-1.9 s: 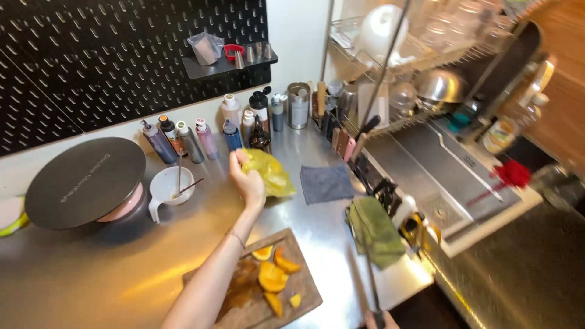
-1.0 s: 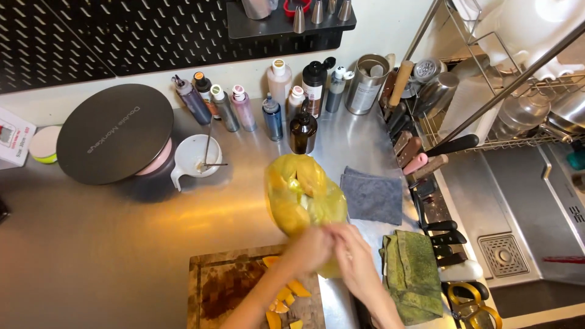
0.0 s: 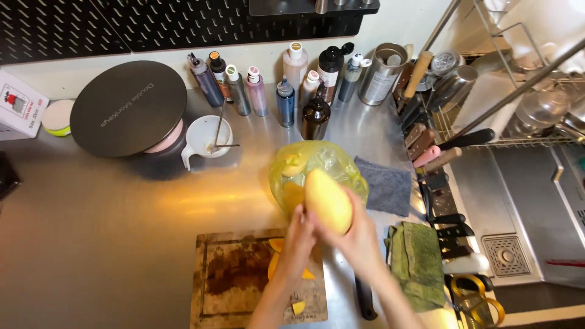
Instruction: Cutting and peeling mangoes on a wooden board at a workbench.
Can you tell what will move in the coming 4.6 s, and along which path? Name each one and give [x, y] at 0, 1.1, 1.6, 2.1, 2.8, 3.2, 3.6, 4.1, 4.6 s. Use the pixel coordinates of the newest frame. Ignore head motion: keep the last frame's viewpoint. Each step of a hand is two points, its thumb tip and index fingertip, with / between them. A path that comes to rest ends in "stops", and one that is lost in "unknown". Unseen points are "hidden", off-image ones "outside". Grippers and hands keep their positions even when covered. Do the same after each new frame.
large black-handled knife: [363, 291] outside outside outside [192, 328] [181, 314] [178, 303] [166, 308] [218, 291]
yellow mango: [328, 201] [163, 306] [131, 319] [162, 308] [167, 288] [166, 291] [136, 304] [215, 268] outside
left hand: [312, 213]/[320, 200] [127, 298]/[183, 280] [95, 298]/[151, 289] [123, 296]/[157, 280] [139, 286]/[164, 268] [150, 270]/[172, 247] [140, 256]/[173, 222] [200, 168]/[216, 150] outside
right hand: [319, 227]/[337, 192] outside outside outside outside/[186, 312] outside/[187, 300] outside/[187, 284] outside/[183, 288] outside/[220, 275]

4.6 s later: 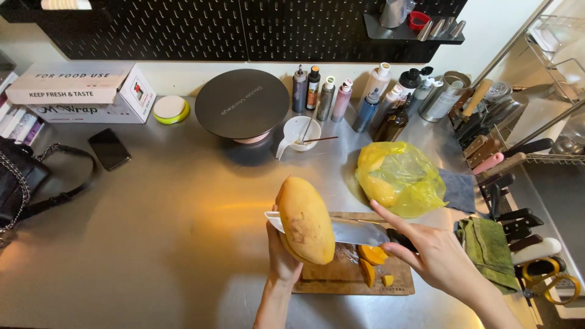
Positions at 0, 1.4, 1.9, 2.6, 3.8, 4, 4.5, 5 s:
large black-handled knife: [346, 230] [343, 216] [423, 226] [397, 189] [387, 287] [387, 287] [354, 266] [347, 266]
yellow mango: [305, 220] [349, 241] [397, 252] [337, 229] [333, 254] [342, 238] [329, 248] [327, 248]
left hand: [307, 167]/[320, 135] [312, 222]/[338, 197] [383, 285]/[408, 217] [358, 243]/[326, 232] [360, 247]/[366, 232] [348, 251]/[343, 219] [316, 268]/[331, 228] [317, 267]/[327, 228]
right hand: [379, 248]/[372, 201] [401, 237]/[397, 193] [456, 240]/[475, 197] [419, 220]/[411, 202] [387, 315]/[371, 307] [382, 315]/[369, 311] [356, 298]/[362, 312] [353, 299]/[360, 317]

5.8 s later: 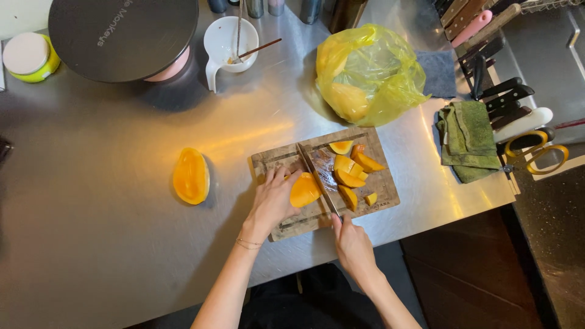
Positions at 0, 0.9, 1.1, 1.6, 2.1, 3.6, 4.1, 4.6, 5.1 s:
large black-handled knife: [322, 186] [322, 214] [320, 212] [318, 206] [310, 207] [309, 217] [306, 219] [288, 194] [319, 234]
yellow mango: [305, 189] [301, 192] [301, 192] [300, 190] [296, 191] stops
left hand: [298, 214]/[299, 167] [301, 210]/[292, 174] [300, 210]/[292, 174] [300, 211]/[292, 175] [301, 210]/[283, 178] [290, 213]/[275, 181] stops
right hand: [332, 218]/[341, 228] [334, 247]/[347, 257] [328, 239]/[341, 250] [330, 237]/[342, 246] [325, 244]/[339, 252] [322, 251]/[336, 259] [319, 253]/[334, 263] [303, 227]/[317, 233] [336, 267]/[345, 276]

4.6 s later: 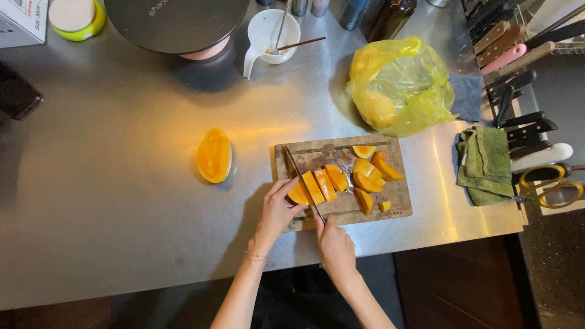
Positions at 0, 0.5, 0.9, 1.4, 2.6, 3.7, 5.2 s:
large black-handled knife: [306, 189] [330, 233] [318, 231] [310, 223] [389, 218] [271, 272] [279, 225]
yellow mango: [314, 186] [314, 186] [316, 185] [316, 185] [327, 185] stops
mango slice: hidden hidden [301, 189] [300, 190] [307, 197] [301, 235] [313, 271]
small mango end piece: hidden hidden hidden [289, 195] [272, 132] stops
left hand: [304, 206]/[298, 177] [308, 206]/[298, 176] [295, 205]/[289, 185] [292, 204]/[288, 187] [321, 218]/[299, 171] [279, 196]/[295, 200] [292, 235]/[324, 223]
right hand: [317, 223]/[329, 232] [342, 268]/[349, 278] [321, 250]/[335, 259] [310, 236]/[324, 248] [371, 258]/[372, 241] [326, 280]/[312, 249] [346, 267]/[332, 232]

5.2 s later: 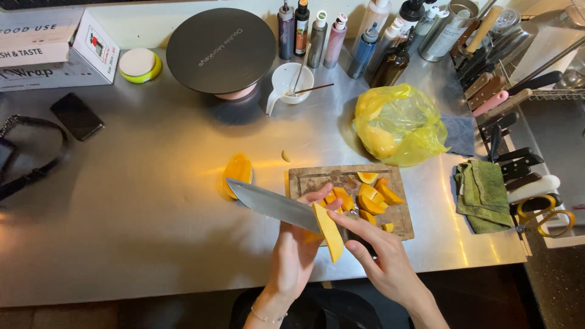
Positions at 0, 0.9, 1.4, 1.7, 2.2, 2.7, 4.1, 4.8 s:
large black-handled knife: [291, 212] [332, 249] [326, 242] [362, 233] [442, 226] [455, 202] [285, 233] [284, 227]
mango slice: [315, 232] [312, 214] [312, 214] [343, 210] [394, 203] [395, 210] stops
mango slice: [323, 203] [323, 203] [323, 203] [323, 203] [323, 203] [332, 195] [312, 210] [311, 213]
mango peel strip: [329, 233] [342, 265] [335, 258] [367, 250] [439, 232] [438, 200] stops
left hand: [300, 213]/[326, 205] [306, 226]/[305, 215] [307, 225]/[308, 214] [314, 212]/[310, 204] [394, 209]/[397, 205] [356, 190]/[358, 183] [294, 191]/[308, 190] [289, 189]/[302, 197]
right hand: [345, 246]/[334, 219] [354, 277]/[346, 269] [346, 268]/[341, 264] [379, 266]/[369, 258] [452, 248]/[435, 243] [467, 216]/[445, 226] [331, 255]/[327, 220] [332, 252]/[327, 216]

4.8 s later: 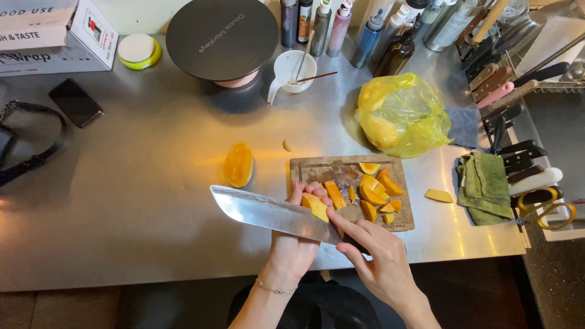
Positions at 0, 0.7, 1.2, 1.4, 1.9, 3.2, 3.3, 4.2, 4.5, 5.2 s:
large black-handled knife: [288, 219] [275, 227] [282, 216] [281, 209] [299, 200] [327, 240] [343, 239] [459, 198] [400, 193] [285, 225]
mango slice: [314, 207] [308, 217] [310, 219] [309, 224] [311, 225] [311, 213] [314, 214] [362, 203] stops
mango slice: [332, 192] [332, 192] [332, 192] [332, 192] [332, 192] [332, 192] [332, 192] [332, 192] [312, 191] [313, 196]
mango peel strip: hidden hidden [319, 228] [320, 223] [333, 228] [338, 258] [358, 262] [438, 204] stops
left hand: [294, 182]/[307, 190] [256, 183]/[304, 203] [248, 178]/[313, 209] [257, 181]/[318, 213] [321, 234]/[323, 217] [309, 224]/[307, 212] [313, 226]/[310, 205] [341, 212]/[327, 177] [328, 203]/[299, 179] [293, 173]/[305, 174]
right hand: [336, 246]/[331, 209] [333, 248]/[324, 214] [343, 241]/[332, 209] [343, 235]/[339, 208] [344, 239]/[345, 222] [352, 266]/[343, 260] [367, 269]/[355, 263] [471, 212]/[447, 236] [423, 230]/[400, 222] [328, 245]/[328, 211]

